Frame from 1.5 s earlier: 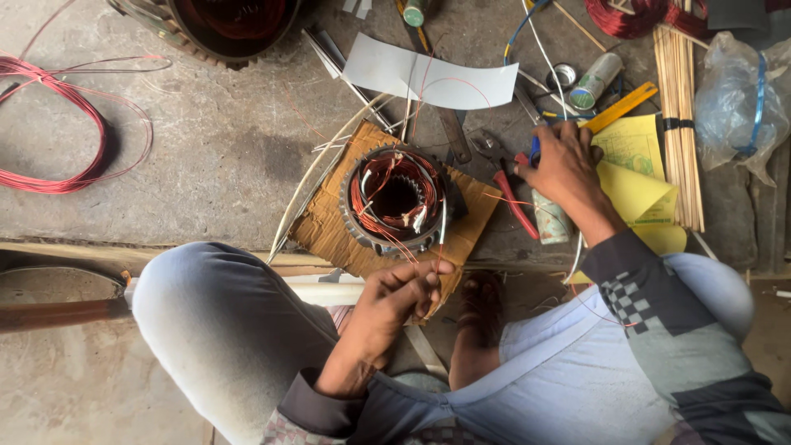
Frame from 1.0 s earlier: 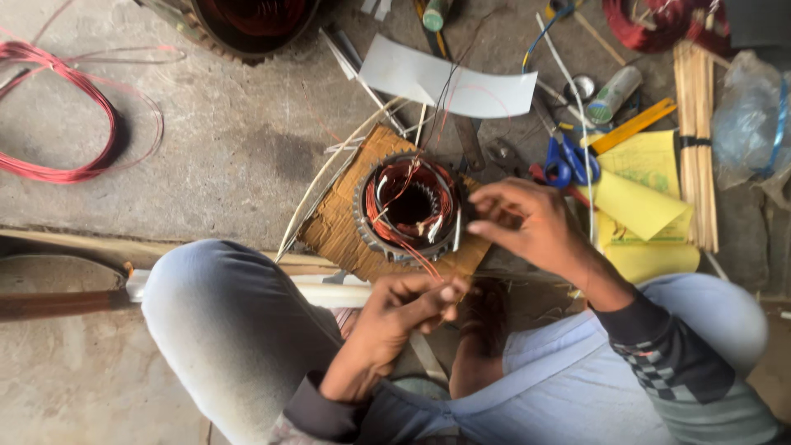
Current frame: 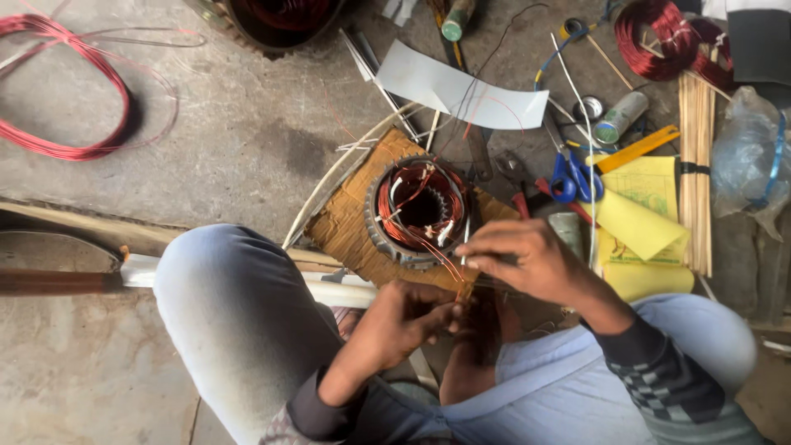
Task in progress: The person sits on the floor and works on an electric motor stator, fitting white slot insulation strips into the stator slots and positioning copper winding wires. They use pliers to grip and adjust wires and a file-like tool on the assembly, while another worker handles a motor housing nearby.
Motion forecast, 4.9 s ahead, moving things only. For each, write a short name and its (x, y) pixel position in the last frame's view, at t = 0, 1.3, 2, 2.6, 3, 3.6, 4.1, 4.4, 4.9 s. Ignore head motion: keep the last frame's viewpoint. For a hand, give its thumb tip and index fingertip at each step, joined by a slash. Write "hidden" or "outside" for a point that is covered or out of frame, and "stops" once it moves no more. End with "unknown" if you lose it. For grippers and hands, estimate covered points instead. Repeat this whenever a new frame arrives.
left hand: (454, 312)/(458, 309) (428, 261)/(438, 246) (429, 269)/(448, 252) (438, 262)/(449, 245) (396, 264)/(420, 243) (379, 278)/(418, 260) (371, 236)/(376, 215) (385, 282)/(382, 268) (328, 230)/(327, 220)
right hand: (473, 260)/(465, 248) (462, 260)/(465, 244) (459, 262)/(462, 246) (455, 258)/(458, 243) (491, 263)/(484, 246) (594, 163)/(590, 160) (565, 186)/(583, 187) (558, 185)/(576, 170) (604, 156)/(611, 149)

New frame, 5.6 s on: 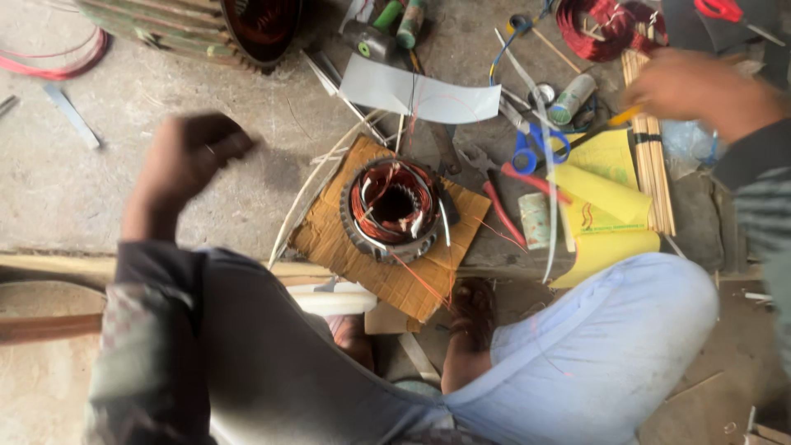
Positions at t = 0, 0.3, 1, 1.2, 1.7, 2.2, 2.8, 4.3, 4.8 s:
red-handled pliers: (491, 174) (491, 174) (488, 177) (495, 181) (622, 157) (548, 324) (428, 258) (439, 263) (430, 268)
yellow and black hacksaw blade: (612, 121) (548, 122) (432, 122) stops
left hand: (260, 144)/(251, 143) (315, 214)/(314, 184) (352, 248)/(365, 239) (351, 221)/(358, 219) (358, 205)/(367, 196) (387, 192)/(392, 198) (375, 213)/(388, 212) (414, 193)/(425, 216) (438, 229)/(441, 201)
right hand: (622, 115)/(601, 98) (672, 100)/(670, 68) (484, 174)/(483, 158) (480, 209)/(491, 183) (620, 177)/(608, 163) (537, 347)/(523, 307) (406, 297)/(402, 269) (427, 297)/(427, 280) (396, 312)/(403, 303)

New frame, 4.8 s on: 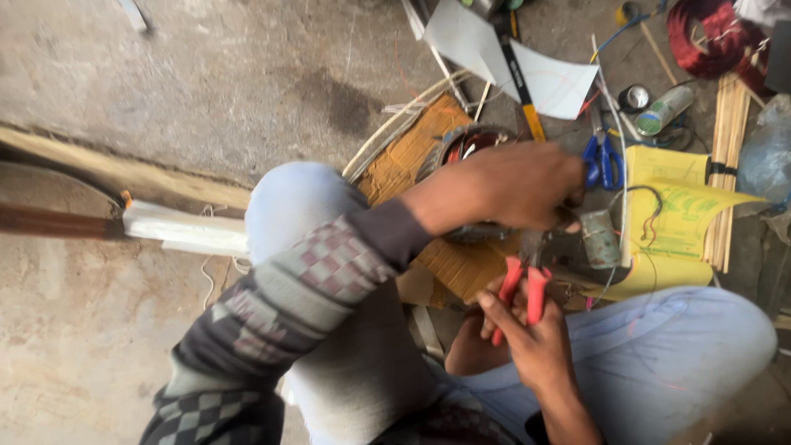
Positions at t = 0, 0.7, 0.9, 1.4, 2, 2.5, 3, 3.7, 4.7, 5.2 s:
red-handled pliers: (528, 263) (522, 260) (540, 261) (568, 294) (690, 373) (778, 401) (786, 309) (642, 160) (642, 160) (610, 166)
left hand: (577, 230)/(578, 199) (586, 205)/(596, 194) (606, 229)/(611, 214) (641, 158)/(645, 151) (383, 78)/(356, 67) (576, 196)/(583, 193) (610, 270)/(636, 266) (585, 217)/(610, 196) (623, 183)/(624, 174) (626, 147)/(622, 155)
right hand: (486, 301)/(491, 292) (474, 290)/(493, 292) (485, 290)/(507, 295) (519, 331)/(531, 299) (670, 398)/(660, 372) (737, 435)/(699, 406) (736, 318)/(759, 305) (563, 242)/(580, 212) (696, 168)/(682, 173) (583, 207)/(596, 195)

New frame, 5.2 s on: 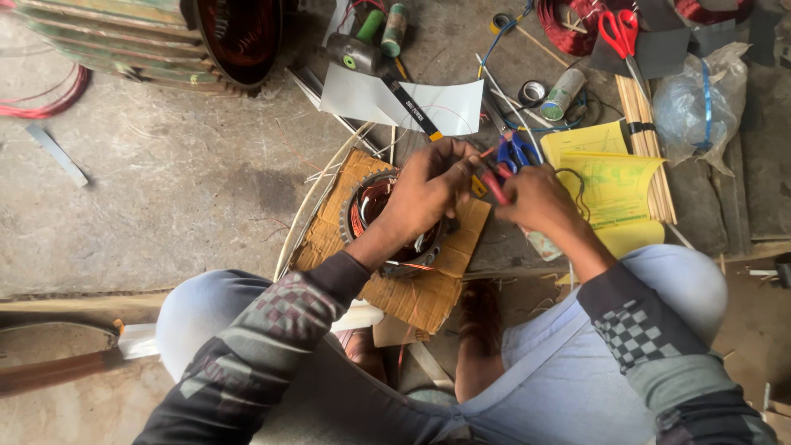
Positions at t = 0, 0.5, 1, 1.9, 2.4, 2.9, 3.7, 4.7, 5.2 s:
red-handled pliers: (486, 173) (566, 143) (519, 217) (521, 213) (518, 219) (522, 219) (524, 216) (524, 221) (524, 225)
left hand: (473, 160)/(478, 165) (475, 143)/(482, 143) (492, 169)/(500, 162) (498, 183)/(499, 169) (494, 188)/(505, 176) (492, 194)/(503, 182) (490, 174)/(502, 163) (488, 174)/(498, 168) (484, 178)/(484, 174)
right hand: (499, 210)/(507, 195) (574, 198)/(567, 158) (520, 261)/(512, 224) (497, 262)/(521, 231) (480, 253)/(498, 243) (492, 251)/(502, 246) (519, 254)/(509, 247) (509, 264)/(502, 257) (513, 261)/(520, 231)

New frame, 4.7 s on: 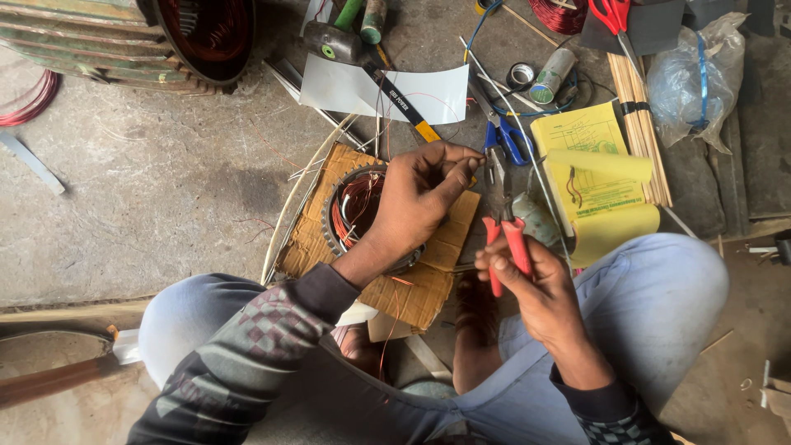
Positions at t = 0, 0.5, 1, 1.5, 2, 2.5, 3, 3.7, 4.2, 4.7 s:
motor stator with copper windings: (372, 218) (368, 220) (368, 227) (349, 252) (328, 236) (357, 232) (370, 228) (366, 226) (367, 223) (359, 222)
red-handled pliers: (506, 218) (498, 228) (462, 220) (415, 234) stops
yellow and black hacksaw blade: (419, 122) (419, 122) (419, 122) (410, 127) (482, 156) (596, 201) (628, 146) hidden hidden (544, 170)
left hand: (468, 168)/(479, 161) (464, 172)/(465, 168) (463, 167)/(465, 164) (434, 226)/(453, 177) (357, 245)/(373, 213) (427, 233)/(442, 194) (435, 237)/(451, 229) (427, 230)/(441, 223) (420, 234)/(437, 227) (414, 283)/(439, 198)
right hand: (495, 260)/(488, 253) (497, 258)/(504, 226) (468, 246)/(473, 220) (418, 143)/(428, 137) (579, 179)/(563, 186) (566, 238)/(546, 232) (633, 140)/(601, 124) (450, 251)/(453, 226) (461, 255)/(478, 238) (517, 200)/(546, 176)

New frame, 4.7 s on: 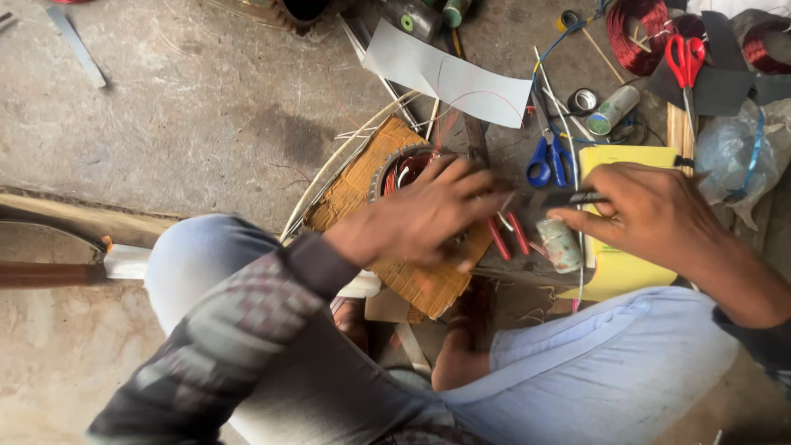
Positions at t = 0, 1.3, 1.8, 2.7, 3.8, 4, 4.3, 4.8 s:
yellow and black hacksaw blade: (599, 197) (592, 161) hidden hidden hidden hidden (557, 187) (572, 195)
left hand: (454, 271)/(505, 195) (485, 216)/(508, 211) (485, 219)/(495, 217) (477, 210)/(489, 208) (477, 214)/(494, 211) (483, 207)/(493, 205) (478, 217)/(492, 210) (481, 210)/(492, 214)
right hand: (571, 218)/(607, 203) (496, 226)/(531, 220) (538, 256)/(543, 246) (535, 276)/(565, 270) (500, 237)/(532, 237) (557, 282)/(590, 282) (505, 228)/(529, 215) (531, 232)/(562, 226)

